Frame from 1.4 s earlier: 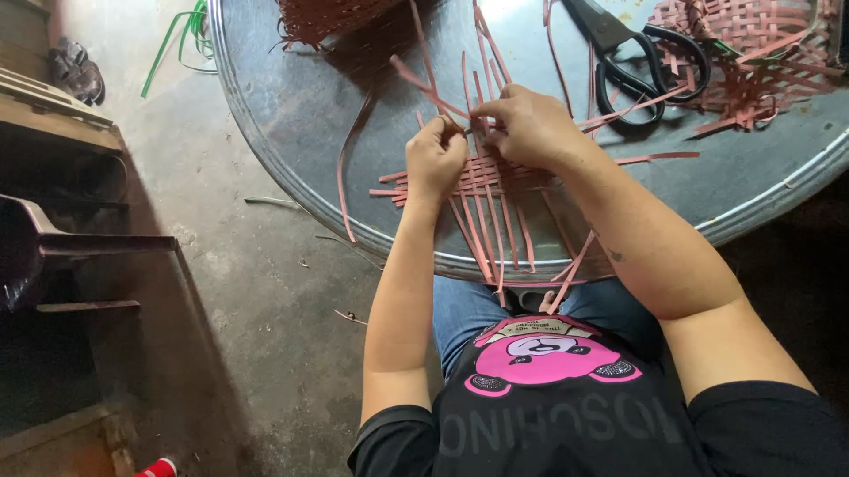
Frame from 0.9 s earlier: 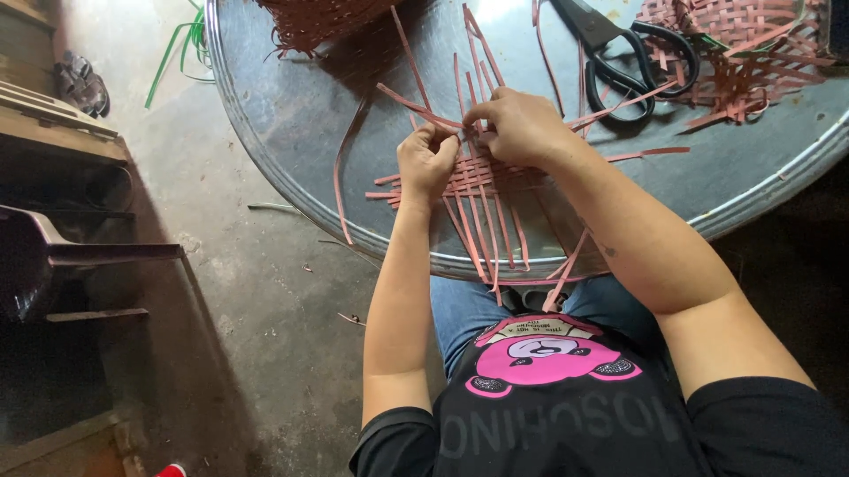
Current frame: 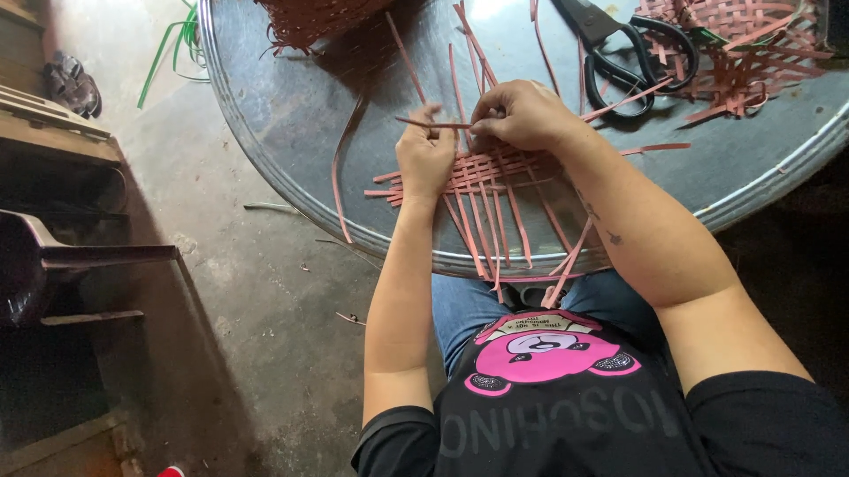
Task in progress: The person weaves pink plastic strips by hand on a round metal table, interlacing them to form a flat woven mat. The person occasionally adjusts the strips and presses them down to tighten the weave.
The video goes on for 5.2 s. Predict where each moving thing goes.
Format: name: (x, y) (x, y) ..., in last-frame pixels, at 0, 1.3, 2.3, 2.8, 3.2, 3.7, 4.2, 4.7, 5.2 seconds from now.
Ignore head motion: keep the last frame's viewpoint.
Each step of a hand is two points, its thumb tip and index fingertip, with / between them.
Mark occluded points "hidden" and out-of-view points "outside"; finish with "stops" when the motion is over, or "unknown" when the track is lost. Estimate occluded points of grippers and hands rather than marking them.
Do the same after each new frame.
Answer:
pink woven mat in progress: (480, 170) (483, 169) (487, 169) (490, 171) (478, 172) (476, 172) (475, 170) (467, 177) (458, 180)
left hand: (446, 127)/(445, 110) (461, 131)/(459, 114) (455, 146)/(450, 158) (461, 143)/(458, 146) (436, 168)/(431, 142) (443, 168)/(437, 146) (441, 174)/(438, 154) (447, 167)/(436, 152) (404, 122)/(399, 106)
right hand: (473, 129)/(474, 127) (474, 125)/(474, 128) (470, 126)/(474, 123) (473, 127)/(472, 126) (472, 133)/(466, 130) (481, 138)/(463, 139) (478, 115)/(483, 112) (454, 156)/(458, 154) (456, 162)/(446, 146)

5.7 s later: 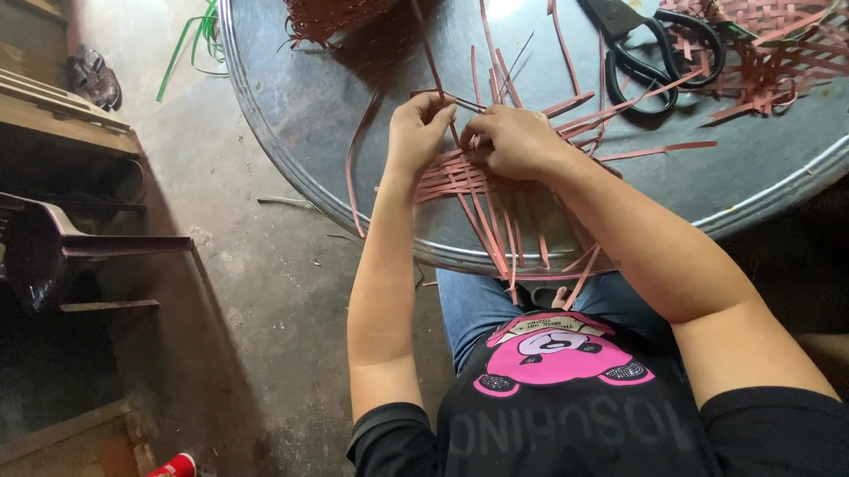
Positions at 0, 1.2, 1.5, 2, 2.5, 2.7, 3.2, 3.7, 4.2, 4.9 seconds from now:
left hand: (452, 108)/(456, 100) (426, 119)/(429, 121) (432, 122)/(438, 130) (425, 129)/(430, 136) (434, 153)/(436, 165) (437, 155)/(436, 170) (441, 143)/(439, 146) (403, 135)/(403, 130) (432, 171)/(432, 173) (437, 168)/(427, 174)
right hand: (475, 154)/(465, 144) (470, 146)/(472, 147) (470, 154)/(469, 150) (464, 162)/(463, 158) (458, 147)/(460, 144) (457, 148)/(458, 147) (463, 146)/(458, 150) (462, 151)/(462, 153) (456, 153)/(470, 145) (451, 161)/(446, 150)

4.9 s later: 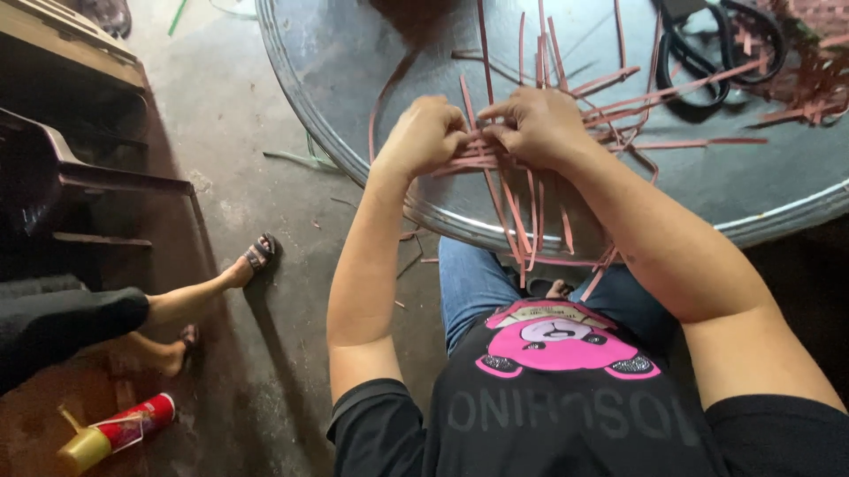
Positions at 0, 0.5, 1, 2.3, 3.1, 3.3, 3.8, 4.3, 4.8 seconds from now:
pink woven mat in progress: (488, 152) (491, 149) (488, 147) (496, 150) (502, 148) (501, 145) (500, 147) (500, 146) (511, 144)
left hand: (468, 134)/(456, 139) (464, 133)/(461, 133) (452, 83)/(440, 107) (455, 127)/(453, 122) (477, 152)/(469, 125) (484, 164)/(472, 124) (490, 168)/(471, 124) (494, 168)/(474, 121) (499, 182)/(473, 112)
right hand: (484, 128)/(479, 116) (488, 126)/(480, 122) (484, 122)/(487, 121) (492, 119)/(494, 119) (502, 132)/(502, 118) (512, 151)/(511, 118) (506, 163)/(502, 126) (505, 161)/(502, 124) (524, 155)/(524, 123)

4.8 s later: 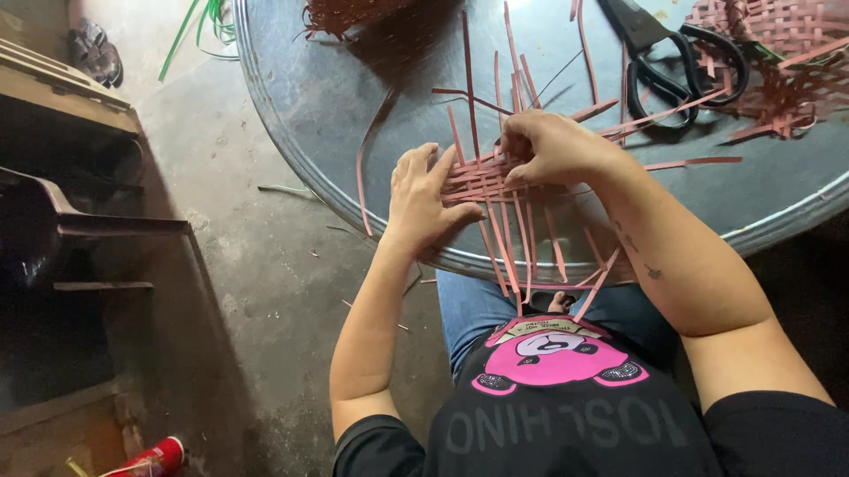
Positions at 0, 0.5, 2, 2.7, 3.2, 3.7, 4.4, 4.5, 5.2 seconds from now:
pink woven mat in progress: (494, 178) (487, 179) (517, 175) (513, 179) (520, 176) (519, 179) (519, 179) (517, 180) (528, 174)
pink plastic strip with bent tip: (501, 110) (501, 107) (537, 126) (685, 0) outside outside (656, 1) (635, 7) (562, 62)
left hand: (485, 215)/(455, 149) (482, 221)/(457, 159) (570, 242)/(560, 190) (570, 242)/(558, 190) (570, 241)/(560, 191) (569, 242)/(558, 194) (569, 243)/(558, 195) (568, 244)/(557, 196) (515, 144)/(517, 132)
right hand: (507, 188)/(504, 157) (504, 192)/(497, 154) (557, 131)/(557, 119) outside outside (651, 0)/(647, 8) (648, 2)/(649, 16) (630, 16)/(633, 15) (565, 67)/(556, 64)

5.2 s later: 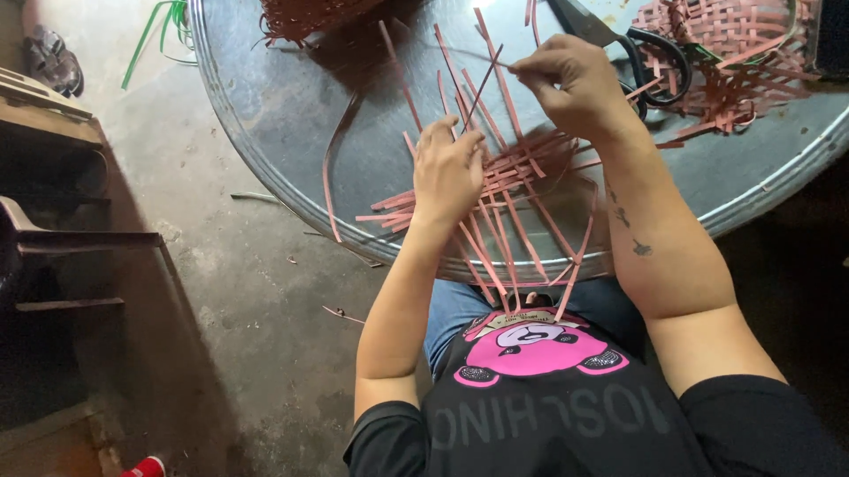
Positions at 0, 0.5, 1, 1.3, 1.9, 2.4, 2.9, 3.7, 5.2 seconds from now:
pink plastic strip with bent tip: (515, 68) (530, 62) (538, 37) (532, 79) (513, 98) (527, 75) (534, 71) (522, 88) (515, 102)
left hand: (476, 148)/(479, 136) (470, 119)/(467, 111) (465, 116)/(466, 94) (453, 116)/(447, 88) (456, 126)/(468, 122) (451, 128)/(470, 120) (475, 127)/(477, 119) (503, 127)/(492, 114) (466, 117)/(454, 97)
right hand: (519, 73)/(510, 69) (534, 65)/(533, 68) (542, 43)/(535, 43) (543, 78)/(532, 81) (524, 96)/(507, 100) (537, 78)/(519, 73) (541, 75)/(527, 69) (536, 85)/(519, 89) (517, 101)/(526, 113)

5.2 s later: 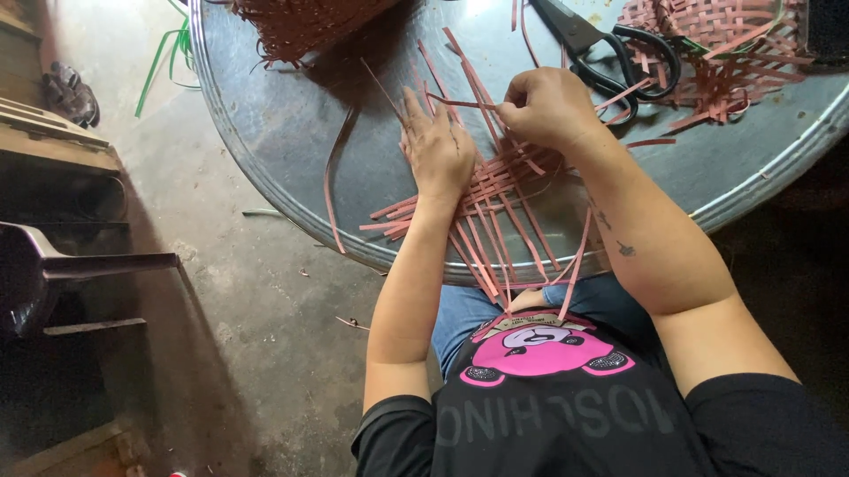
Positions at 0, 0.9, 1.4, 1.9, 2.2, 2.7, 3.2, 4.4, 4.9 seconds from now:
pink plastic strip with bent tip: (501, 107) (500, 119) (504, 133) (507, 129) (516, 124) (525, 120) (521, 128) (511, 135) (504, 139)
left hand: (455, 125)/(443, 106) (442, 132)/(464, 131) (441, 129)/(467, 127) (440, 137)/(460, 119) (450, 133)/(458, 120) (445, 138)/(457, 119) (440, 141)/(455, 122) (450, 138)/(451, 107) (437, 137)/(425, 86)
right hand: (503, 106)/(513, 117) (502, 116)/(498, 119) (508, 130)/(504, 131) (514, 127)/(509, 130) (521, 121)/(518, 125) (544, 110)/(528, 118) (548, 116)/(529, 126) (534, 122)/(516, 136) (504, 134)/(513, 129)

